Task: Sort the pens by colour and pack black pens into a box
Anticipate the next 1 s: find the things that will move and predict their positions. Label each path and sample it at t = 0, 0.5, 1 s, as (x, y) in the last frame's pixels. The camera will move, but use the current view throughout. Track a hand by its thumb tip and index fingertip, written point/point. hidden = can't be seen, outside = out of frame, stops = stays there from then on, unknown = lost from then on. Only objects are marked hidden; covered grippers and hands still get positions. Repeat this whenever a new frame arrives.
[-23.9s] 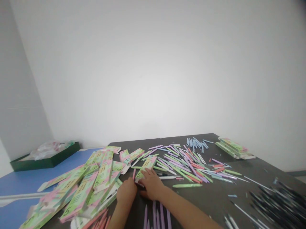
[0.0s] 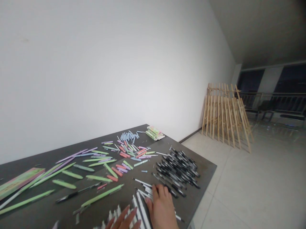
bunch of white pen refills: (147, 190) (159, 200) (156, 195)
right hand: (152, 197)/(152, 185) (182, 204)/(179, 190) (155, 215)/(161, 195)

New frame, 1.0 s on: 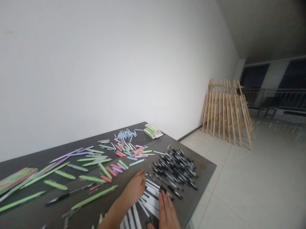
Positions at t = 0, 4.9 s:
right hand: (149, 219)/(157, 197) (152, 188)/(145, 189)

